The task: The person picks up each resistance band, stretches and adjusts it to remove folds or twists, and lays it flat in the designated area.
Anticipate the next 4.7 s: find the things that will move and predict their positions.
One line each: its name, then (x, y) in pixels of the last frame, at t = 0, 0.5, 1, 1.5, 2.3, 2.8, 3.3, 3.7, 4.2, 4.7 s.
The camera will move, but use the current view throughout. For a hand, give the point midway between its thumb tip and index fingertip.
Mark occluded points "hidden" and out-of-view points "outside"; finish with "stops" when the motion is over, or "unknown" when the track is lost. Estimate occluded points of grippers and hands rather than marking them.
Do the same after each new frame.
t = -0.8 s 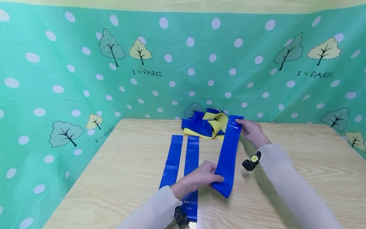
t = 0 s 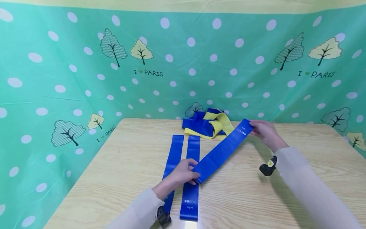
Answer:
blue resistance band: (222, 153) (222, 154) (224, 156) (222, 156) (219, 163) (219, 171) (220, 172) (220, 173) (217, 175) (214, 179)
left hand: (198, 173) (187, 161) (182, 154) (180, 142) (186, 129) (198, 132) (206, 134) (206, 132) (211, 134) (209, 139)
right hand: (250, 122) (254, 133) (261, 146) (258, 161) (253, 200) (243, 219) (236, 217) (234, 215) (219, 217) (221, 226)

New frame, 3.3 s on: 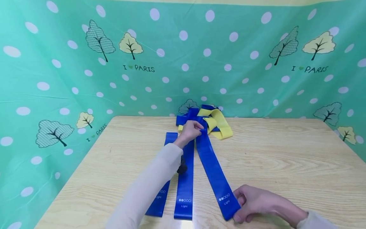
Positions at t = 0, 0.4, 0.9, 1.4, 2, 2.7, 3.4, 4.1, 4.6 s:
blue resistance band: (214, 170) (215, 172) (211, 174) (209, 177) (209, 169) (209, 172) stops
left hand: (200, 132) (200, 129) (205, 131) (204, 136) (203, 130) (204, 132) (200, 132) (197, 131) (208, 129)
right hand: (231, 216) (228, 214) (214, 216) (215, 225) (213, 211) (218, 222) (219, 200) (215, 153) (212, 138)

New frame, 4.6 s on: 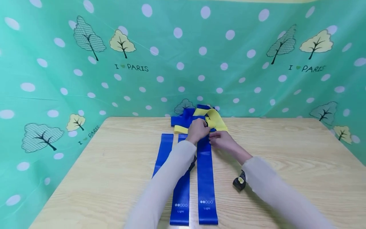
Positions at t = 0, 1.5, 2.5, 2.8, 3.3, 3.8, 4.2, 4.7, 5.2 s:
yellow resistance band: (210, 123) (207, 124) (202, 136) (207, 141) (207, 134) (211, 121) (208, 126) (212, 131) (223, 140)
left hand: (204, 130) (203, 121) (199, 132) (203, 136) (203, 144) (210, 153) (203, 132) (212, 140) (221, 156)
right hand: (209, 139) (211, 114) (209, 139) (207, 129) (204, 116) (210, 111) (209, 112) (208, 106) (221, 105)

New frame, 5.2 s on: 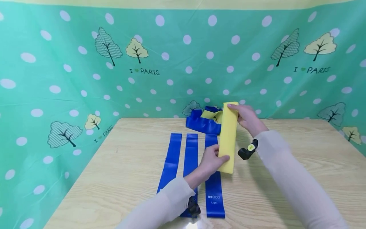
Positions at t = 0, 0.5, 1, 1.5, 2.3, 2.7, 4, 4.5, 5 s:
yellow resistance band: (228, 137) (232, 142) (234, 140) (232, 131) (229, 135) (226, 145) (230, 171) (235, 176) (237, 174)
left hand: (227, 154) (228, 166) (222, 173) (210, 166) (184, 142) (181, 137) (215, 125) (228, 134) (229, 132)
right hand: (226, 105) (232, 108) (240, 107) (246, 102) (260, 124) (260, 142) unknown

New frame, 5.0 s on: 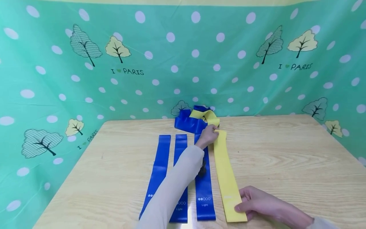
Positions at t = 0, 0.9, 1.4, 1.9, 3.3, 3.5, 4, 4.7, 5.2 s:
yellow resistance band: (210, 117) (210, 117) (210, 117) (212, 118) (209, 118) (208, 113) (209, 107) (210, 118) (209, 124)
left hand: (217, 132) (217, 132) (214, 130) (211, 129) (206, 128) (206, 125) (205, 125) (208, 116) (207, 124)
right hand: (232, 210) (239, 212) (241, 195) (227, 151) (214, 116) (212, 109) (214, 94) (211, 103) (215, 120)

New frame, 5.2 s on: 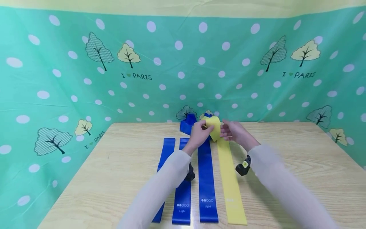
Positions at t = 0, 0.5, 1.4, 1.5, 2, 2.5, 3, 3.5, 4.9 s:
yellow resistance band: (214, 127) (218, 136) (221, 136) (221, 135) (221, 127) (221, 112) (218, 109) (222, 109) (218, 116)
blue resistance band: (208, 116) (208, 116) (208, 116) (208, 116) (208, 116) (208, 116) (208, 116) (208, 116) (218, 129)
left hand: (212, 127) (216, 151) (215, 134) (213, 131) (216, 113) (221, 92) (227, 81) (224, 91) (215, 99)
right hand: (219, 124) (216, 128) (219, 124) (221, 123) (224, 112) (222, 113) (224, 93) (224, 105) (223, 131)

